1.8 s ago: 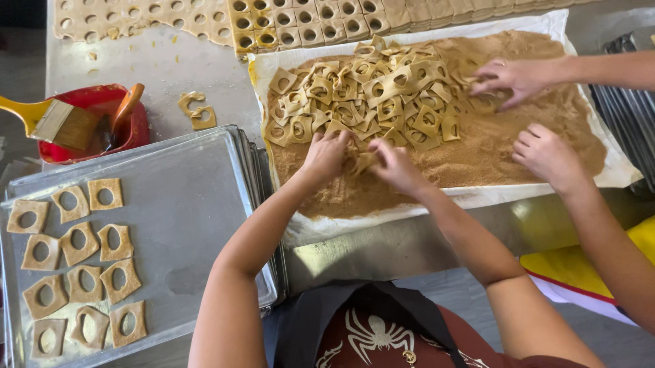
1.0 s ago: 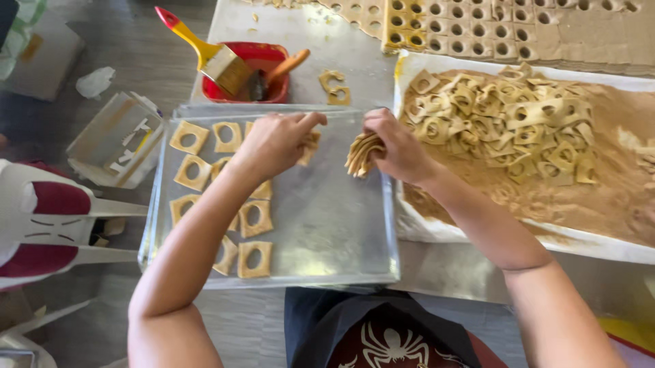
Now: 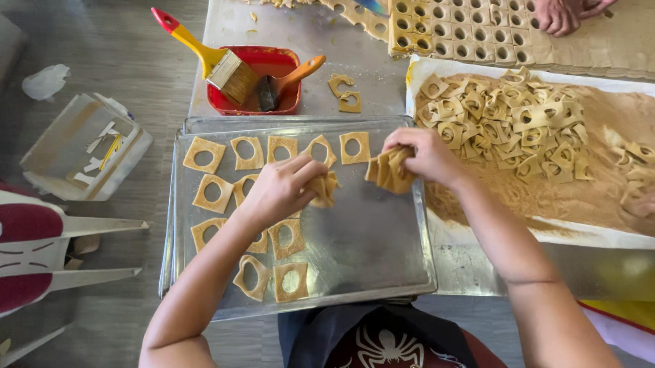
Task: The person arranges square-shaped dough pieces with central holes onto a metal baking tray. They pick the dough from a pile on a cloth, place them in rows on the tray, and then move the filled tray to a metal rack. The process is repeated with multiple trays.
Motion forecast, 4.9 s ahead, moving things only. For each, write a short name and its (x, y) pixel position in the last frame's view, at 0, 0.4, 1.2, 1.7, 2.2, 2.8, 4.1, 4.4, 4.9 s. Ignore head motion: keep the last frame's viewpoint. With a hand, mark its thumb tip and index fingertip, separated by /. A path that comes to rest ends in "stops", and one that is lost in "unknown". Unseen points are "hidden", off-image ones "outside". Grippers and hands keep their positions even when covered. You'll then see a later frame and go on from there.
bunch of holed dough squares: (322, 188) (325, 194) (343, 272) hidden hidden hidden hidden hidden hidden
bunch of holed dough squares: (390, 170) (392, 171) (391, 191) (359, 224) (397, 218) hidden hidden hidden hidden
left hand: (313, 188)/(320, 173) (318, 196)/(326, 181) (335, 273)/(341, 260) (354, 281)/(355, 270) (374, 269)/(377, 252) (402, 235)/(407, 215) (386, 269)/(373, 247) (289, 237)/(264, 222) (193, 234)/(180, 236)
right hand: (398, 157)/(386, 154) (393, 175)/(388, 166) (396, 183)/(393, 176) (361, 214)/(365, 208) (394, 209)/(397, 201) (444, 146)/(438, 137) (415, 228)/(423, 224) (417, 232)/(421, 221) (420, 223)/(425, 211)

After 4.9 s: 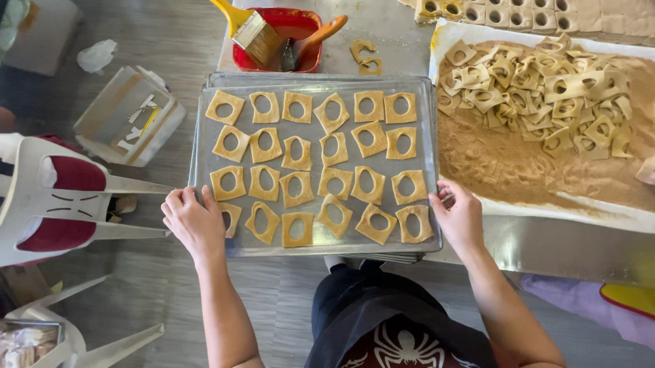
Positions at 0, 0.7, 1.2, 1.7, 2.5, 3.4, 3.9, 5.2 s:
metal baking tray: (317, 169) (284, 237) outside outside outside hidden hidden hidden
left hand: (207, 191)/(196, 192) outside outside outside outside (497, 239)/(501, 226) (432, 120)/(431, 106) (445, 71)/(454, 69)
right hand: (431, 196)/(438, 183) (401, 160)/(392, 161) (255, 282)/(247, 282) outside outside (508, 220)/(510, 207) (466, 104)/(459, 98) (520, 112)/(519, 105)

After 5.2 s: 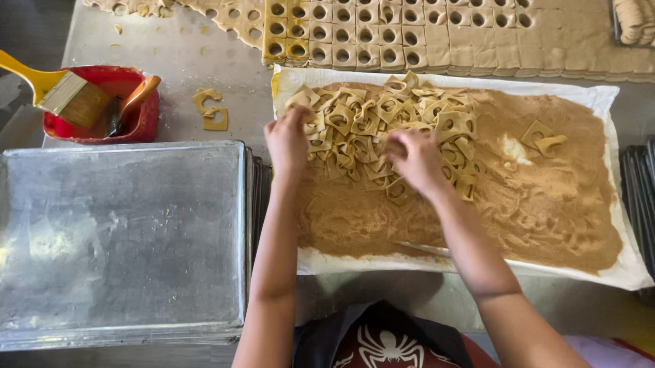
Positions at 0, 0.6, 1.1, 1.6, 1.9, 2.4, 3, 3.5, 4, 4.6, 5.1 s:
bunch of holed dough squares: (299, 103) (314, 128) (324, 159) (348, 178) (354, 145) (376, 146) (399, 138) (410, 153) (355, 166) (371, 178) (386, 140)
bunch of holed dough squares: (393, 146) (366, 153) (383, 183) (428, 156) (424, 169) (395, 210) (393, 202) (446, 179) (443, 180) (403, 196) (447, 173)
left hand: (298, 118)/(307, 115) (314, 130)/(313, 125) (332, 165)/(328, 168) (351, 189)/(355, 171) (357, 151)/(352, 135) (368, 156)/(371, 141) (394, 147)/(400, 131) (409, 155)/(414, 143) (356, 172)/(356, 159) (372, 189)/(373, 168) (391, 162)/(399, 136)
right hand: (381, 152)/(381, 145) (374, 149)/(367, 144) (373, 202)/(372, 194) (420, 170)/(426, 170) (416, 181)/(420, 167) (396, 220)/(392, 208) (391, 216)/(390, 199) (454, 189)/(455, 177) (457, 182)/(463, 173) (408, 210)/(401, 203) (425, 197)/(437, 172)

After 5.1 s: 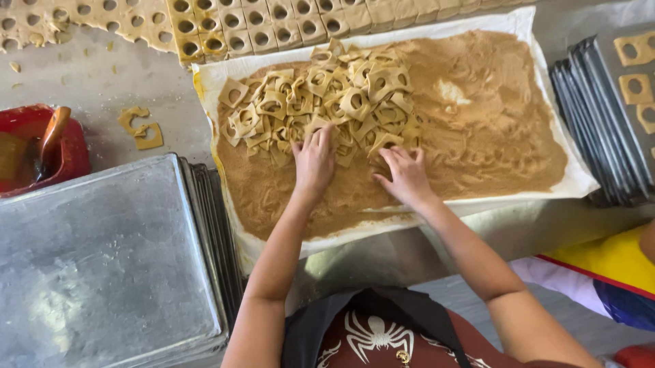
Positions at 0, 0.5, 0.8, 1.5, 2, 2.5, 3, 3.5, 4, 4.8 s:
bunch of holed dough squares: (319, 129) (325, 137) (318, 129) (331, 96) (295, 185) (284, 230) outside outside outside outside
bunch of holed dough squares: (387, 148) (363, 172) (406, 60) (384, 72) (351, 173) (332, 174) (87, 291) outside (10, 241) outside
left hand: (331, 149)/(330, 122) (331, 150)/(326, 119) (325, 135)/(316, 115) (339, 98)/(333, 84) (311, 204)/(309, 194) (283, 234)/(282, 222) outside outside outside outside
right hand: (373, 176)/(377, 150) (362, 182)/(360, 172) (393, 64)/(402, 57) (383, 83)/(387, 66) (358, 192)/(343, 172) (331, 187)/(320, 160) (101, 275)/(39, 279) outside (15, 229)/outside outside

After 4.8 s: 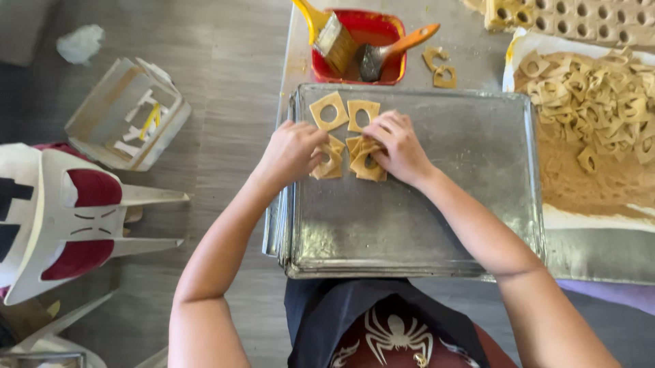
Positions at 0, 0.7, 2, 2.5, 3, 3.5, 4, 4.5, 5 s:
bunch of holed dough squares: (329, 158) (331, 210) (378, 191) hidden hidden hidden hidden hidden hidden
bunch of holed dough squares: (366, 158) (376, 213) hidden hidden hidden hidden hidden hidden hidden
bunch of holed dough squares: hidden hidden hidden hidden (521, 62) (536, 72) (524, 144) (535, 147) (530, 158)
bunch of holed dough squares: hidden hidden hidden hidden hidden (564, 144) (564, 155) (614, 180) (583, 132)
left hand: (323, 156)/(324, 144) (325, 224)/(325, 213) (382, 217)/(390, 205) (544, 143)/(554, 135) (509, 73)/(520, 64) (536, 68)/(534, 68) (526, 162)/(530, 150) (527, 141)/(533, 131) (532, 177)/(534, 160)
right hand: (375, 150)/(365, 135) (384, 217)/(378, 202) (428, 144)/(428, 136) (525, 105)/(533, 79) (561, 170)/(558, 139) (573, 172)/(570, 152) (572, 166)/(568, 161) (610, 198)/(614, 184) (581, 145)/(578, 143)

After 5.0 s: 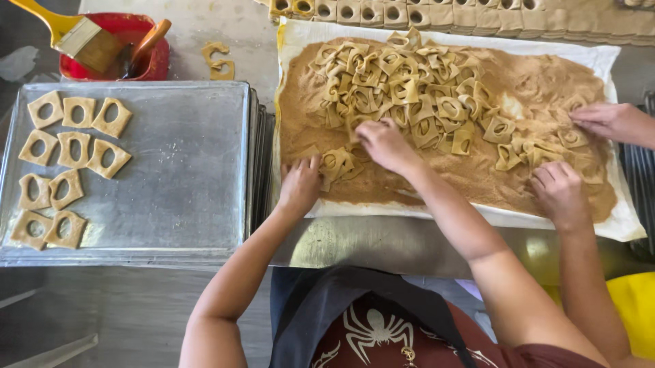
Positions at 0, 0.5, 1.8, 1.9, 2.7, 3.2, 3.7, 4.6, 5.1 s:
bunch of holed dough squares: (310, 158) (306, 147) (315, 166) (315, 167) (311, 157) (318, 165) (319, 173) (310, 167) (308, 158)
bunch of holed dough squares: (358, 128) (384, 148) (337, 148) (347, 144) (381, 160) (374, 139) (383, 147) (346, 129) (337, 147)
left hand: (314, 178)/(315, 160) (308, 147)/(302, 149) (319, 175)/(315, 160) (320, 170)/(315, 157) (316, 164)/(321, 151) (308, 165)/(313, 149) (306, 168)/(306, 147) (302, 154)/(303, 147) (315, 162)/(302, 148)
right hand: (360, 141)/(355, 140) (377, 163)/(374, 159) (336, 157)/(330, 149) (345, 147)/(342, 140) (397, 179)/(379, 165) (368, 152)/(370, 140) (376, 167)/(378, 156) (347, 144)/(350, 132) (340, 154)/(337, 145)

